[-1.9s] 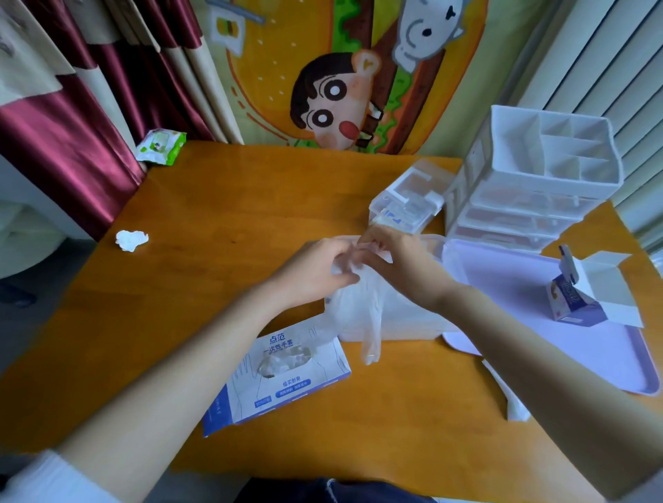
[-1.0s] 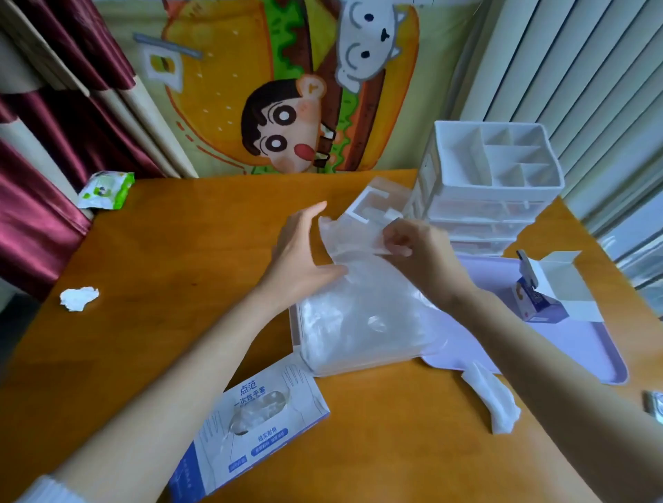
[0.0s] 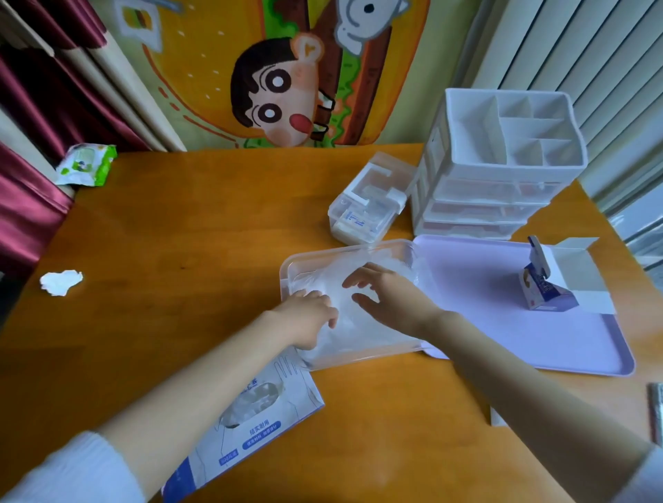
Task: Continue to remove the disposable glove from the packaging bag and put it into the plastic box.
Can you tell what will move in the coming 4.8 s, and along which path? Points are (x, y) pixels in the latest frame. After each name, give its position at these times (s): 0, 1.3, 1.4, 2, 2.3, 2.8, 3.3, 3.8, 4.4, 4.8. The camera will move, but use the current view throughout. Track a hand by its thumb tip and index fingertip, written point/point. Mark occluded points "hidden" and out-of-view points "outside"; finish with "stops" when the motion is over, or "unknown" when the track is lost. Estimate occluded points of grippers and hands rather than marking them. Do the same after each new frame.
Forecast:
blue and white glove box: (249, 417) (249, 417) (249, 417) (232, 420) (230, 413) (234, 383) (237, 372) stops
clear disposable glove: hidden hidden hidden hidden (251, 400) (270, 325) (323, 316) (334, 296) (353, 294) (375, 225)
left hand: (309, 325)/(335, 319) (311, 299)/(324, 274) (288, 313)/(300, 290) (254, 413)/(251, 375) (259, 418)/(251, 370) (259, 387)/(252, 329) (326, 305)/(321, 268) (318, 279)/(327, 260) (352, 260)/(353, 253) (341, 213)/(341, 215)
right hand: (352, 291)/(342, 281) (357, 305)/(340, 296) (335, 335)/(314, 331) (261, 402)/(250, 379) (276, 387)/(271, 378) (308, 280)/(322, 290) (318, 300)/(325, 295) (345, 299)/(347, 301) (359, 277)/(357, 258) (421, 205)/(407, 199)

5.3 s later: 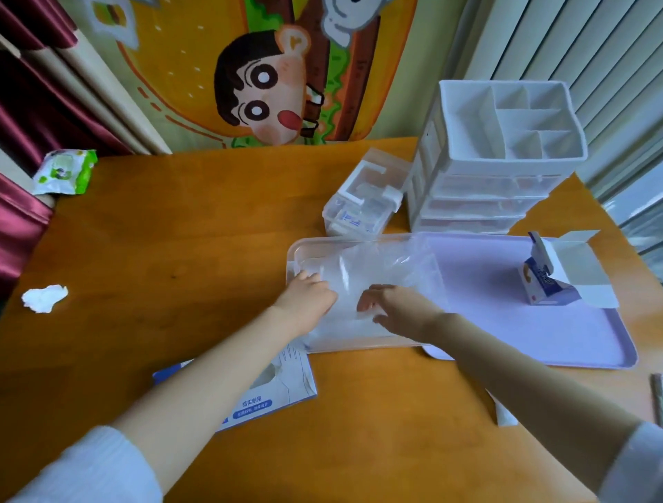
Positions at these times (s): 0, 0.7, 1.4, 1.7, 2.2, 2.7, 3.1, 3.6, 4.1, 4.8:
blue and white glove box: (254, 389) (254, 389) (254, 389) (254, 389) (241, 415) (343, 403) (342, 401) (338, 391) (341, 390) (342, 388)
clear disposable glove: (373, 280) (360, 291) (362, 289) (362, 289) (362, 289) hidden hidden hidden hidden hidden
clear disposable glove: hidden hidden hidden hidden hidden hidden (341, 394) (348, 384) (365, 339) (367, 293)
left hand: (313, 300)/(327, 303) (335, 322)/(345, 286) (335, 308)/(339, 282) (277, 323)/(287, 308) (270, 405)/(270, 397) (332, 426)/(332, 379) (343, 429)/(335, 363) (343, 410)/(325, 358) (337, 412)/(324, 357) (357, 296)/(359, 296)
right hand: (374, 313)/(357, 304) (364, 306)/(364, 279) (376, 287)/(362, 272) (334, 353)/(312, 350) (287, 419)/(282, 386) (393, 394)/(376, 386) (359, 387)/(357, 387) (364, 363)/(370, 372) (382, 319)/(404, 329) (379, 314)/(386, 290)

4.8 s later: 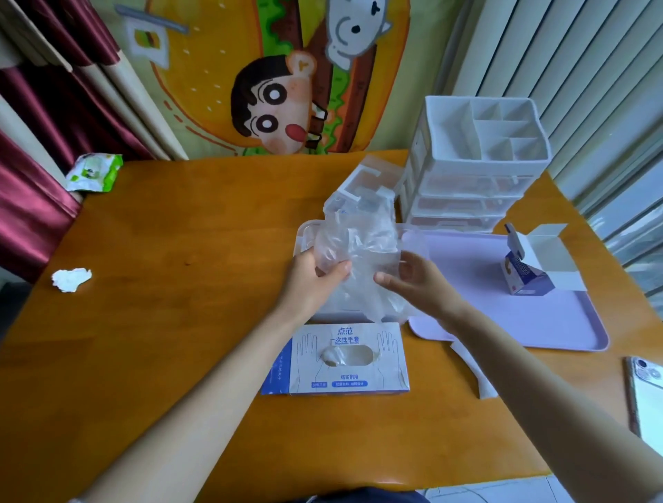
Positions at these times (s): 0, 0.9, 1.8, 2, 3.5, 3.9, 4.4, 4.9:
clear disposable glove: (358, 259) (371, 211) (361, 249) (359, 259) (359, 271) (359, 271) hidden hidden
clear disposable glove: hidden hidden hidden hidden hidden (337, 356) (356, 345) (362, 276)
left hand: (350, 262)/(351, 263) (365, 214)/(380, 145) (323, 270)/(333, 269) (330, 292)/(336, 282) (325, 358)/(342, 339) (329, 371)/(330, 329) (329, 374)/(330, 328) (343, 304)/(337, 295)
right hand: (369, 279)/(376, 265) (388, 218)/(376, 212) (376, 283)/(364, 276) (361, 286)/(360, 282) (357, 360)/(340, 356) (358, 349)/(357, 360) (382, 317)/(372, 319) (399, 258)/(394, 258)

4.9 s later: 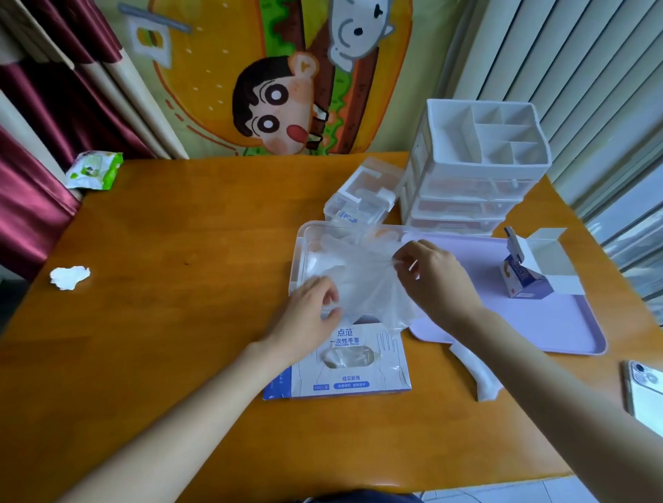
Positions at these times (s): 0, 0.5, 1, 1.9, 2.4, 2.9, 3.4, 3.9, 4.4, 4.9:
clear disposable glove: (363, 278) (370, 249) (368, 248) (356, 264) (359, 274) (361, 271) (361, 271) (361, 271) hidden hidden
clear disposable glove: hidden hidden hidden hidden hidden hidden hidden (354, 341) (379, 291) (364, 264)
left hand: (343, 305)/(337, 297) (353, 243)/(344, 250) (342, 252)/(320, 219) (320, 275)/(331, 275) (334, 300)/(345, 269) (333, 286)/(345, 262) (341, 347)/(353, 326) (343, 372)/(339, 324) (367, 335)/(353, 295) (347, 240)/(344, 247)
right hand: (400, 260)/(395, 260) (388, 262)/(409, 246) (379, 234)/(382, 230) (383, 287)/(351, 281) (361, 293)/(363, 268) (370, 279)/(355, 251) (361, 393)/(360, 372) (385, 316)/(375, 317) (398, 251)/(401, 253) (384, 259)/(390, 259)

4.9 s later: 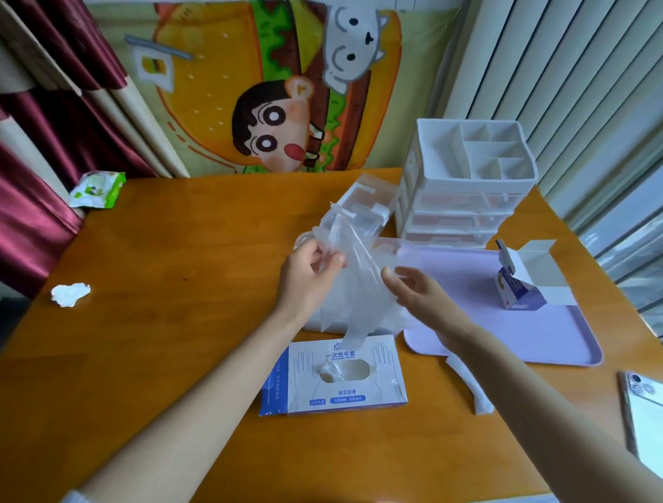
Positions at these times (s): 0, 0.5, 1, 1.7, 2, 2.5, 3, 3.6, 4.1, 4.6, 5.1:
clear disposable glove: (357, 278) (362, 255) (370, 234) (356, 272) (352, 274) (352, 289) (355, 283) (355, 283) hidden hidden hidden
clear disposable glove: hidden hidden hidden hidden hidden hidden hidden (331, 367) (352, 352) (367, 292) (354, 278)
left hand: (340, 255)/(337, 261) (337, 248)/(319, 212) (345, 206)/(346, 206) (318, 283)/(329, 288) (334, 271)/(348, 262) (315, 314)/(341, 283) (337, 279)/(352, 258) (322, 373)/(328, 346) (323, 379)/(329, 346) (369, 308)/(351, 259) (339, 259)/(330, 261)
right hand: (376, 272)/(383, 273) (378, 254)/(373, 255) (396, 217)/(390, 209) (368, 301)/(353, 289) (362, 264)/(357, 261) (371, 313)/(362, 276) (357, 281)/(350, 271) (342, 369)/(338, 374) (365, 328)/(372, 338) (372, 279)/(380, 281) (386, 259)/(374, 283)

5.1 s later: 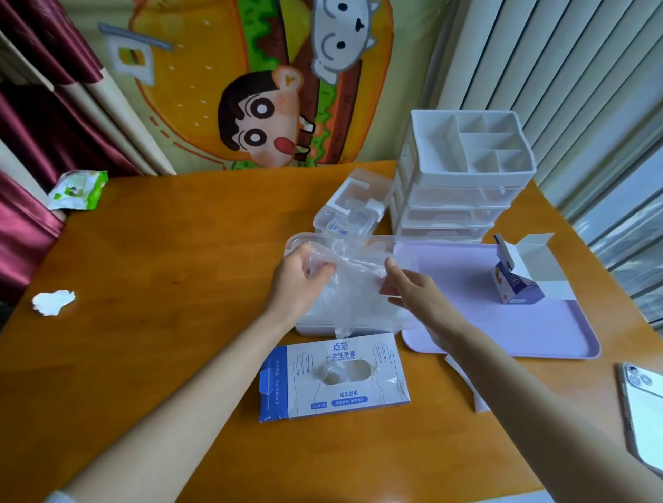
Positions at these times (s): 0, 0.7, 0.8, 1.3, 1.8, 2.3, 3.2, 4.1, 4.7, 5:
clear disposable glove: (350, 280) (349, 272) (351, 262) (354, 269) (346, 278) (347, 290) (348, 286) hidden hidden hidden
clear disposable glove: hidden hidden hidden hidden hidden hidden (333, 369) (360, 296) (346, 275) (350, 282)
left hand: (335, 261)/(324, 262) (340, 261)/(346, 253) (333, 232)/(331, 235) (317, 284)/(330, 287) (324, 279)/(340, 264) (310, 316)/(332, 289) (327, 375)/(331, 343) (352, 329)/(342, 300) (339, 264)/(330, 254) (342, 319)/(340, 299)
right hand: (383, 261)/(371, 284) (361, 268)/(354, 258) (373, 249)/(366, 238) (381, 281)/(357, 282) (346, 275)/(338, 268) (364, 311)/(358, 278) (344, 365)/(348, 376) (384, 276)/(393, 284) (376, 279)/(351, 320) (368, 268)/(379, 255)

